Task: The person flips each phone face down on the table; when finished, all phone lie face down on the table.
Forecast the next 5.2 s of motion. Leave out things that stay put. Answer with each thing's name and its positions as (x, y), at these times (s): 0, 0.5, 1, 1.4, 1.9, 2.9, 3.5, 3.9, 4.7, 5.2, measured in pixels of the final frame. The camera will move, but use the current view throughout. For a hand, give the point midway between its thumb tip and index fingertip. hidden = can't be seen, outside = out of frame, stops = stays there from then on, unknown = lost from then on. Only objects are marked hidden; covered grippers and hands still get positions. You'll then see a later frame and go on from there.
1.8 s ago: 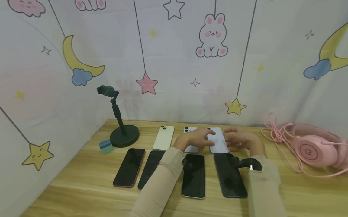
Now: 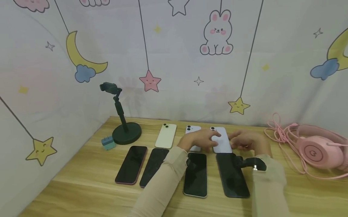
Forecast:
left hand: (215, 139) (215, 140) (211, 132) (200, 125) (173, 127) (149, 140) (144, 142) (140, 145) (137, 151) (134, 153)
right hand: (225, 141) (227, 142) (225, 134) (215, 127) (202, 128) (162, 137) (147, 144) (146, 142) (140, 150) (138, 154)

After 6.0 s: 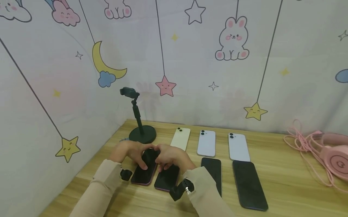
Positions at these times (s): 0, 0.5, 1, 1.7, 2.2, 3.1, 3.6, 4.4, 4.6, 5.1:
pink phone: (146, 167) (146, 167) (149, 165) (148, 164) (147, 163) (143, 162) stops
left hand: (149, 157) (151, 156) (154, 153) (154, 149) (153, 147) (148, 146) (142, 146) (141, 150) stops
right hand: (153, 155) (153, 155) (155, 150) (154, 145) (155, 142) (150, 146) (148, 150) stops

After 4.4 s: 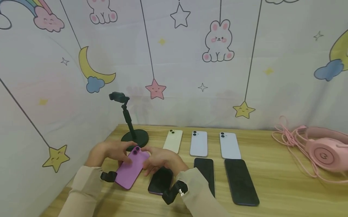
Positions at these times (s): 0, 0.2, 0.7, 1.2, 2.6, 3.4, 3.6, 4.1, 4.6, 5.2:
left hand: (133, 154) (133, 154) (134, 156) (133, 159) (134, 160) (139, 161) (141, 161) (150, 160) (159, 162) (163, 163)
right hand: (140, 157) (140, 157) (141, 156) (142, 156) (145, 156) (156, 152) (159, 153) (167, 151) stops

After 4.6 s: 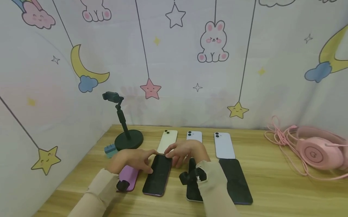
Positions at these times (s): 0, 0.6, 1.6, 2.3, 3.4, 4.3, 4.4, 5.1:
left hand: (154, 162) (157, 163) (159, 162) (161, 158) (162, 152) (155, 155) (152, 157) (151, 161)
right hand: (163, 153) (162, 152) (161, 148) (159, 145) (157, 139) (157, 141) (157, 143) (161, 147)

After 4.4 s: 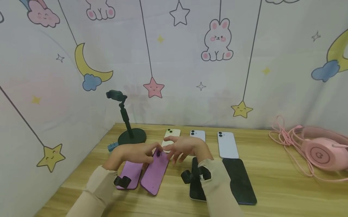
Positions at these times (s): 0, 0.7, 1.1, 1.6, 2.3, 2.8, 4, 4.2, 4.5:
pink phone: (155, 173) (157, 174) (160, 174) (161, 174) (161, 175) (161, 176) stops
left hand: (156, 156) (155, 160) (156, 161) (158, 164) (159, 163) (160, 164) (170, 165) (174, 165) (177, 164)
right hand: (160, 142) (164, 146) (165, 148) (166, 150) (166, 151) (166, 152) (176, 154) (178, 154) (182, 154)

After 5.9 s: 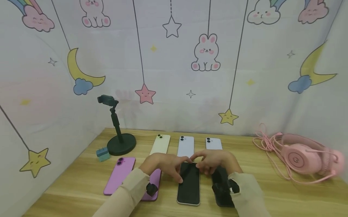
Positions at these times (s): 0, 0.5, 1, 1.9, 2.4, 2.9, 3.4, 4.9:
white-edged phone with black screen: (189, 183) (189, 184) (189, 185) (190, 183) (190, 177) (189, 175) (188, 175) (185, 175)
left hand: (184, 171) (184, 172) (184, 173) (183, 172) (187, 164) (189, 159) (190, 154) (188, 157)
right hand: (190, 163) (191, 165) (192, 169) (190, 162) (191, 154) (190, 150) (188, 148) (185, 152)

